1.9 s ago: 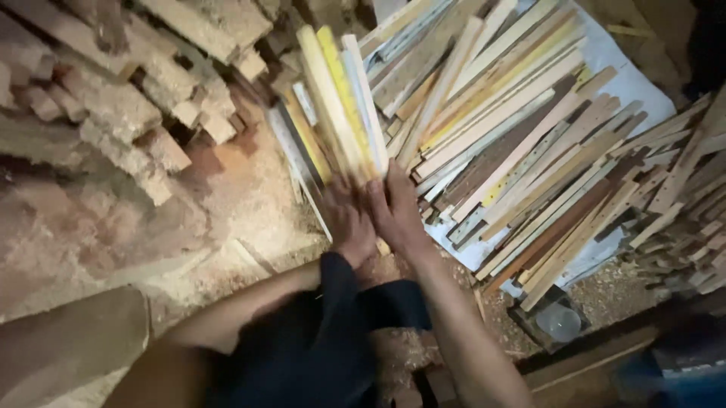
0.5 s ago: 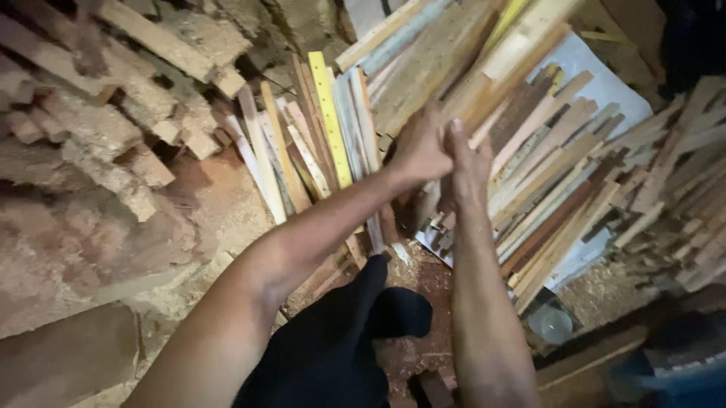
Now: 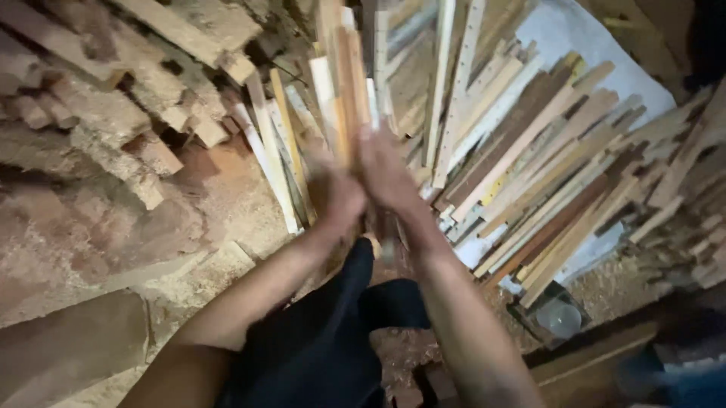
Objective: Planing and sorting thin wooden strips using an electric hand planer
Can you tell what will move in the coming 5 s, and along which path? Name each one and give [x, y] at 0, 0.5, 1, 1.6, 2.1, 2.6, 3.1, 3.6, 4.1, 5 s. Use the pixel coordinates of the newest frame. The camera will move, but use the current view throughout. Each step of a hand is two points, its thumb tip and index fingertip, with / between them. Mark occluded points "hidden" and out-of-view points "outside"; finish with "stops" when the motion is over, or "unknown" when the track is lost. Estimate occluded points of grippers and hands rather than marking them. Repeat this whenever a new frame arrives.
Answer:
pale greenish wooden strip: [439, 85] [431, 76] [467, 75] [302, 67] [261, 130] stops
bundle of brown, tan and pink strips: hidden [527, 111] [527, 111] [527, 111] [527, 111] [517, 116] [479, 93] [294, 98] [311, 112] [311, 112]
bundle of pink, white and yellow strips: hidden hidden hidden hidden hidden hidden [503, 122] [503, 122] [503, 122] [532, 127]
left hand: [361, 145]/[321, 130] [448, 121]/[419, 117] [471, 116]/[447, 119] [310, 114]/[297, 111] [454, 151]/[439, 131] [489, 151]/[469, 161] [452, 141]/[451, 137] [284, 151]/[256, 124] [428, 156]/[435, 144] [475, 158]/[460, 155]
right hand: [364, 130]/[392, 112] [451, 111]/[487, 118] [452, 116]/[455, 134] [312, 117]/[342, 88] [469, 148]/[517, 143] [484, 150]/[501, 160] [462, 144]/[466, 138] [302, 150]/[332, 120] [443, 165]/[456, 152] [483, 180]/[494, 182]

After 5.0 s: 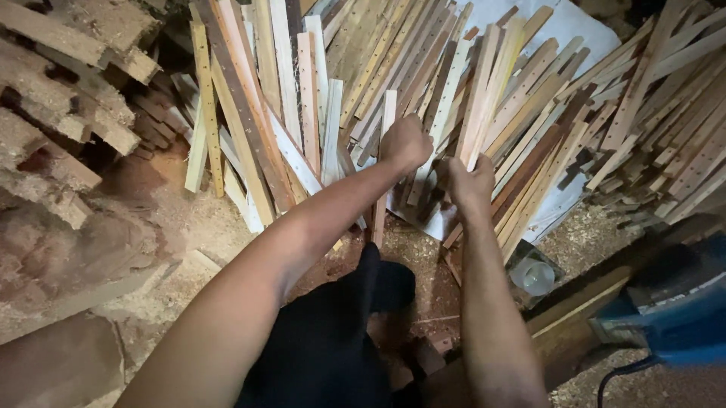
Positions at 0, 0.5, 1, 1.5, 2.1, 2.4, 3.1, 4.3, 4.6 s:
bundle of pink, white and yellow strips: [482, 102] [449, 99] [235, 85] [248, 81] [298, 93] [298, 93] [298, 93] hidden hidden
bunch of olive and ochre drilled strips: hidden hidden hidden hidden [356, 60] [510, 109] [525, 109] stops
bundle of cream and peach strips: hidden hidden hidden hidden [453, 109] [453, 109] [453, 93] [282, 66] [280, 73]
bright yellow wooden strip: hidden hidden hidden hidden hidden hidden hidden [323, 28] [307, 37]
left hand: [432, 138]/[417, 136] [428, 133]/[418, 126] [265, 129]/[249, 115] [195, 127]/[169, 104] [363, 111]/[366, 86] [456, 154]/[455, 165] [402, 140]/[397, 137] [342, 77]/[320, 40] [403, 101]/[397, 97]
right hand: [440, 163]/[453, 162] [421, 159]/[437, 157] [288, 164]/[308, 116] [285, 155]/[319, 113] [364, 156]/[366, 126] [463, 160]/[467, 172] [434, 135]/[442, 145] [318, 124]/[343, 97] [376, 132]/[379, 117]

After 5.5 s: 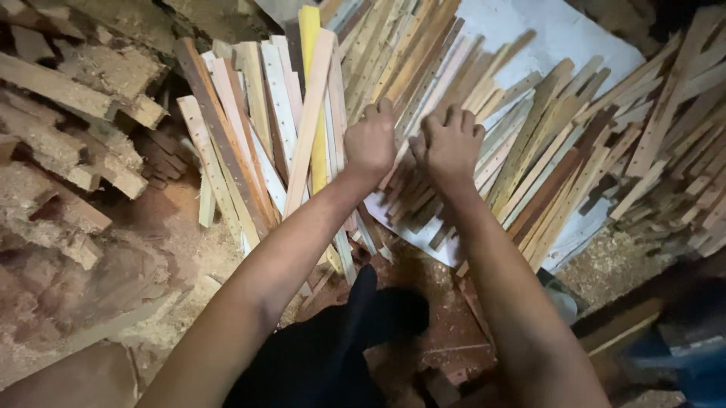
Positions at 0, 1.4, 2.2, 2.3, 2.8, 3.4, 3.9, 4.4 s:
large bunch of thin drilled strips: [454, 108] [473, 111] [469, 114] [469, 114] [472, 108] [469, 117] stops
left hand: [381, 118]/[382, 112] [378, 118]/[374, 101] [377, 111]/[370, 100] [377, 109]/[369, 99] [363, 100]/[354, 73] [365, 93]/[354, 71] [368, 98]/[357, 88] [378, 103]/[351, 51]
right hand: [415, 141]/[425, 124] [410, 127]/[417, 110] [390, 106]/[393, 88] [384, 109]/[381, 92] [386, 118]/[394, 95] [379, 89]/[381, 79] [388, 95]/[388, 95] [391, 62]/[382, 77]

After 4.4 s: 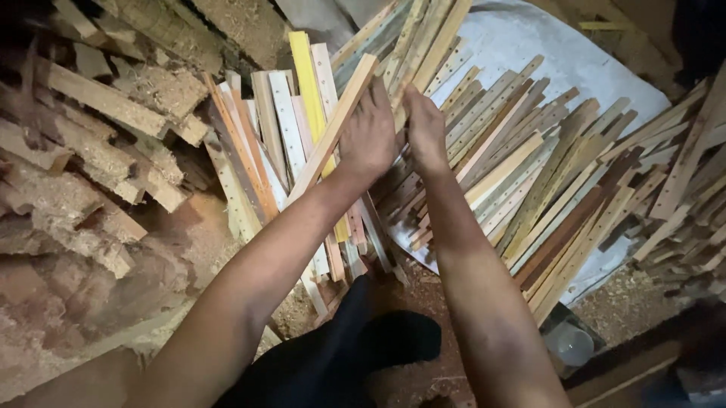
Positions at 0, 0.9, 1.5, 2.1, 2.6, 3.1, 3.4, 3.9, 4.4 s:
bundle of pale drilled strips: [414, 57] [277, 142] [323, 158] stops
orange strip with white edge: [434, 51] [310, 126] [285, 121] stops
bunch of wide tan and brown strips: hidden hidden [402, 90] [423, 71] [394, 62] [389, 60] [388, 55] [386, 55] [377, 51]
large bunch of thin drilled strips: [488, 142] [488, 142] [488, 142] [488, 142] [488, 142] [496, 139] [498, 141] [505, 140] [505, 140]
left hand: [399, 129]/[377, 80] [320, 236]/[290, 202] [394, 188]/[384, 173] [420, 145]/[410, 138] [396, 135]/[385, 130] [390, 126]/[390, 113] [393, 134]/[393, 124] [374, 127]/[386, 112] [371, 128]/[380, 100]
right hand: [415, 92]/[406, 105] [318, 208]/[314, 225] [353, 193]/[370, 172] [428, 146]/[420, 142] [410, 125]/[406, 102] [410, 134]/[419, 129] [405, 128]/[413, 112] [400, 94]/[413, 71] [410, 69]/[391, 57]

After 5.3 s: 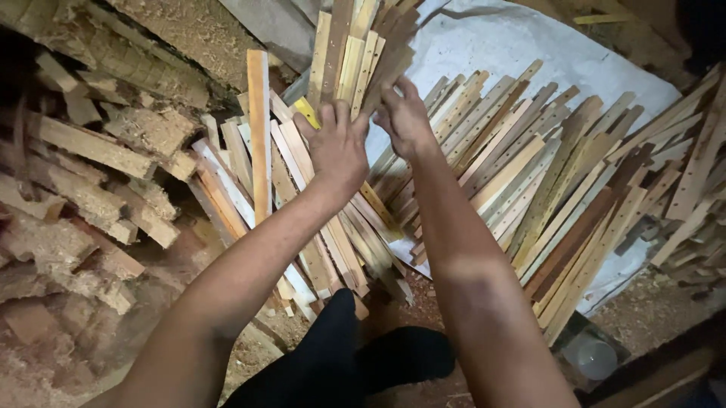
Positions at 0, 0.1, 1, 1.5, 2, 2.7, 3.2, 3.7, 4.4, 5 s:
bunch of wide tan and brown strips: [354, 66] [354, 62] [360, 81] [381, 95] stops
large bunch of thin drilled strips: [482, 147] [482, 147] [516, 183] [535, 197] [578, 206] [567, 211] [544, 203] [557, 200] [567, 263] [531, 198]
pink drilled strip: hidden hidden hidden hidden hidden hidden hidden [670, 116] [644, 153] [415, 166]
left hand: [351, 141]/[352, 129] [352, 134]/[353, 132] [365, 135]/[359, 136] [504, 180]/[456, 166] [616, 228]/[533, 174] [572, 153]/[534, 106] [635, 128]/[604, 70] [637, 130]/[642, 89] [662, 201]/[652, 132] [486, 203]/[476, 188]
right hand: [385, 85]/[391, 77] [394, 87]/[395, 86] [417, 210]/[430, 203] [572, 251]/[580, 242] [597, 248]/[637, 250] [642, 210]/[634, 215] [649, 92]/[650, 116] [701, 89]/[695, 104] [721, 151]/outside [493, 236]/[525, 226]

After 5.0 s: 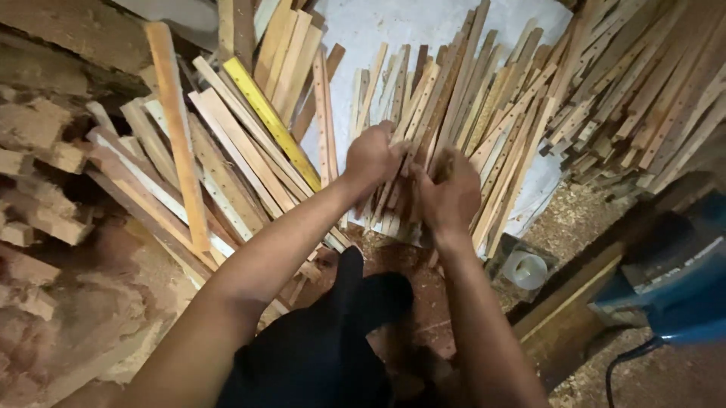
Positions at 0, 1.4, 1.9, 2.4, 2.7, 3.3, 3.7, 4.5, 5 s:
grey-beige drilled strip: hidden [363, 102] [419, 99] [338, 91] [343, 81] [337, 104] stops
pink drilled strip: [324, 113] [324, 113] [383, 100] [376, 110] [376, 110] [349, 89] [351, 114] stops
cream drilled strip: hidden hidden hidden hidden hidden [423, 127] [420, 128] [427, 155] [485, 152]
left hand: [406, 144]/[397, 132] [352, 139]/[363, 129] [388, 130]/[366, 118] [356, 130]/[338, 106] [356, 129]/[332, 93] [366, 133]/[366, 118] [376, 131]/[374, 134] [420, 164]/[421, 153] [445, 161]/[436, 159]
right hand: [412, 169]/[439, 155] [363, 174]/[359, 197] [418, 175]/[408, 180] [359, 178]/[355, 177] [366, 180]/[384, 166] [382, 176]/[397, 169] [379, 177]/[394, 179] [426, 210]/[421, 209] [453, 220]/[452, 228]

